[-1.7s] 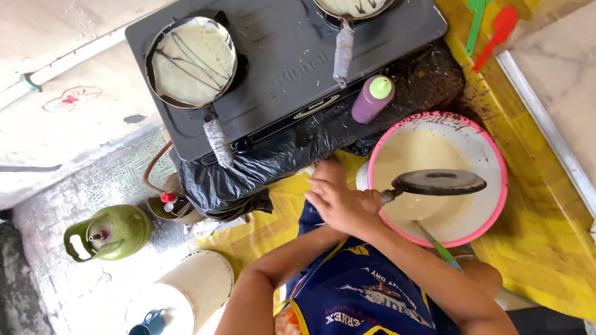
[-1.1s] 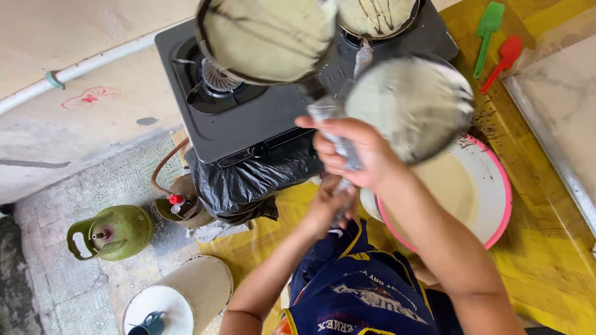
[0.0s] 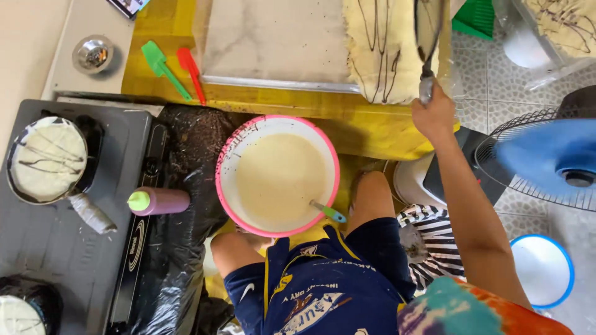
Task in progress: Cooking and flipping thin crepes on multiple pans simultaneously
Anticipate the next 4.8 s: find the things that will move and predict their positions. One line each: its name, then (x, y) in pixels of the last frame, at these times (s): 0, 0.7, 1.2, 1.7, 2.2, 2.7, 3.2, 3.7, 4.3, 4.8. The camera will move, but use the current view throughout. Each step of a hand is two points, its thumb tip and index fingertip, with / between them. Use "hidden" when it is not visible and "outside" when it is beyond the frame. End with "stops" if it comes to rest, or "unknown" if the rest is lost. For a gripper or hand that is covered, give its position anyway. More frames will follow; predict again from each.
black crepe pan with wrapped handle: (427, 30) (323, 26) (81, 268) (148, 280) (281, 199) (250, 197) outside (229, 205) (248, 192) (232, 187)
purple squeeze bottle with green cap: (159, 201) (159, 201) (159, 201) (173, 184) (287, 191) (303, 181) (150, 232) stops
metal ladle with green handle: (325, 209) (325, 209) (325, 209) (325, 209) (325, 209) (325, 209) (325, 209) (327, 201) (320, 185) (280, 184)
right hand: (413, 105)/(426, 90) (348, 101)/(348, 104) (210, 236)/(221, 224) (162, 193)/(171, 162) (295, 214)/(291, 179) (279, 203)/(294, 168) (149, 253)/(144, 216) (336, 196)/(345, 200) (356, 192)/(363, 180) (330, 196)/(316, 185)

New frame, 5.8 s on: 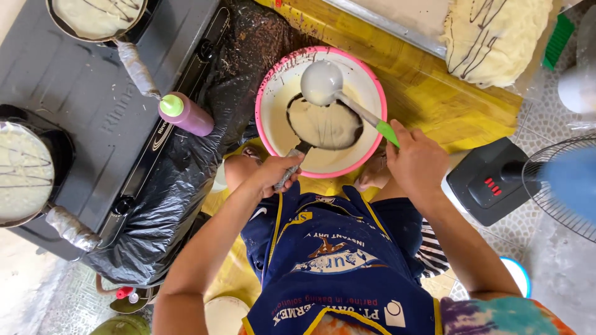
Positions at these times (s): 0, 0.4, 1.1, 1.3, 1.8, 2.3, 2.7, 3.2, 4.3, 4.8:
black crepe pan with wrapped handle: (324, 122) (332, 112) (343, 117) (310, 123) (298, 113) (321, 117) (314, 115) (316, 109) outside outside
black crepe pan with wrapped handle: (98, 17) (98, 17) (98, 17) (98, 17) (98, 17) (98, 17) (98, 17) (98, 17) outside (343, 17)
metal ladle with green handle: (356, 108) (383, 101) (393, 93) (388, 115) (364, 136) (359, 87) (383, 92) (348, 158) (366, 163) (366, 163)
left hand: (302, 155)/(298, 171) (303, 173)/(297, 184) (309, 177)/(307, 189) (291, 175)/(277, 182) (277, 175)/(260, 182) (290, 172)/(288, 184) (288, 175)/(278, 184) (277, 164)/(269, 171) (163, 81)/(174, 95) (116, 50)/(146, 67)
right hand: (391, 143)/(392, 122) (402, 142)/(412, 124) (416, 137)/(428, 118) (408, 147)/(414, 138) (381, 166)/(384, 152) (393, 136)/(389, 118) (407, 144)/(413, 125) (363, 173)/(365, 175) outside (394, 105)/(369, 101)

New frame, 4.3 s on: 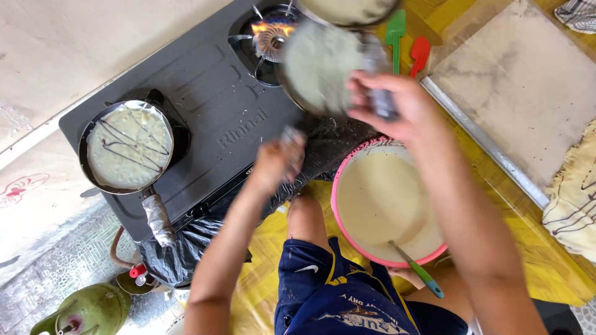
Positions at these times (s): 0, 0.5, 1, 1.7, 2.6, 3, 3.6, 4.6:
black crepe pan with wrapped handle: (322, 70) (265, 39) (254, 45) stops
black crepe pan with wrapped handle: (346, 11) (479, 157) outside outside (211, 186) (380, 221) (419, 229) (286, 143)
purple squeeze bottle with green cap: (289, 160) (289, 160) (289, 160) (289, 160) (299, 153) (423, 272) (482, 304) hidden
left hand: (300, 140)/(299, 151) (264, 90)/(276, 109) (287, 188)/(273, 196) (443, 251)/(433, 221) (244, 275)/(244, 280) (344, 279)/(335, 289) (372, 284)/(360, 292) (287, 242)/(285, 249)
right hand: (366, 88)/(358, 79) (501, 255)/(470, 233) (594, 267)/outside (568, 221)/outside (284, 162)/(312, 139) (407, 291)/(414, 253) (463, 304)/(480, 277) (412, 83)/(413, 76)

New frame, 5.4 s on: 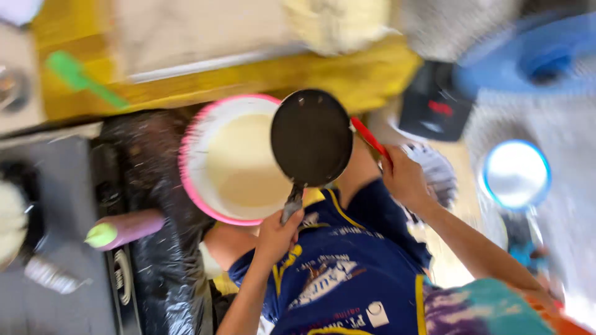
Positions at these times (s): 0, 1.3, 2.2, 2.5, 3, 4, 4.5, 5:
black crepe pan with wrapped handle: (312, 138) (170, 260) (215, 213) (220, 205) (198, 202) (249, 186) (255, 174) (222, 201)
metal ladle with green handle: (314, 186) (314, 186) (289, 161) (299, 166) (248, 181) (268, 163) (283, 150) (300, 162)
red silicone spatula: (370, 140) (150, 109) hidden hidden hidden (116, 86) stops
left hand: (303, 212)/(295, 232) (257, 305)/(262, 317) (251, 260)/(249, 276) (238, 245)/(230, 265) (231, 237)/(241, 250) (260, 221)/(268, 235) (272, 228)/(278, 239) (240, 245)/(228, 261)
right hand: (379, 157)/(380, 149) (177, 124)/(154, 111) (321, 147)/(322, 147) (337, 154)/(336, 140) (310, 170)/(294, 161) (318, 170)/(311, 151) (331, 162)/(327, 144) (334, 170)/(336, 159)

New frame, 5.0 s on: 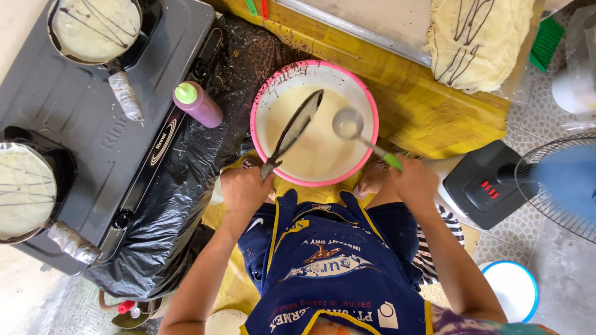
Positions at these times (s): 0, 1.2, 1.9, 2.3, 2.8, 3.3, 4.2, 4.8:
black crepe pan with wrapped handle: (25, 192) (25, 192) outside (222, 65) (489, 41) (491, 2) (119, 210) (312, 150)
black crepe pan with wrapped handle: (299, 125) (307, 127) (146, 92) (22, 192) stops
purple squeeze bottle with green cap: (197, 104) (197, 104) (197, 104) (197, 104) (197, 104) (197, 104) (197, 108) (333, 156)
metal ladle with green handle: (367, 142) (358, 178) stops
left hand: (276, 175)/(257, 181) (253, 195)/(249, 194) (138, 204)/(159, 206) (69, 231)/(93, 234) unknown
right hand: (391, 166)/(396, 160) (212, 207)/(207, 195) (18, 214)/(23, 217) (289, 156)/(267, 153) (451, 130)/(455, 128) (492, 84)/(515, 57) (184, 138)/(205, 89) (330, 178)/(332, 144)

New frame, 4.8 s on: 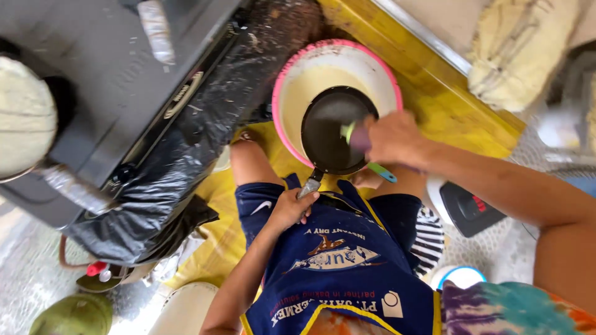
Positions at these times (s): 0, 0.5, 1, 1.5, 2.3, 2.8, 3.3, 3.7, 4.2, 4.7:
black crepe pan with wrapped handle: (337, 130) (360, 127) (83, 144) (279, 116) (321, 102) (311, 89) (321, 70) (361, 109) (376, 114) (396, 96)
purple squeeze bottle with green cap: (368, 140) (426, 171) (242, 77) (217, 77) stops
metal ladle with green handle: (380, 171) (380, 171) (370, 165) (359, 157) (400, 133) (407, 92) (407, 111) (415, 108) (446, 105) (438, 97)
left hand: (316, 194)/(310, 205) (331, 189)/(322, 201) (197, 229)/(201, 230) (271, 200)/(264, 212) (295, 152)/(283, 168) (290, 138)/(290, 159) (317, 156)/(317, 165) (328, 141)/(323, 160) (336, 171)/(328, 180) (357, 178)/(349, 181)
right hand: (363, 161)/(369, 127) (402, 174)/(415, 143) (229, 100)/(247, 58) (363, 173)/(374, 162) (439, 167)/(432, 148) (435, 139)/(434, 115) (454, 166)/(446, 143) (437, 162)/(440, 138) (451, 158)/(457, 136) (467, 162)/(467, 129)

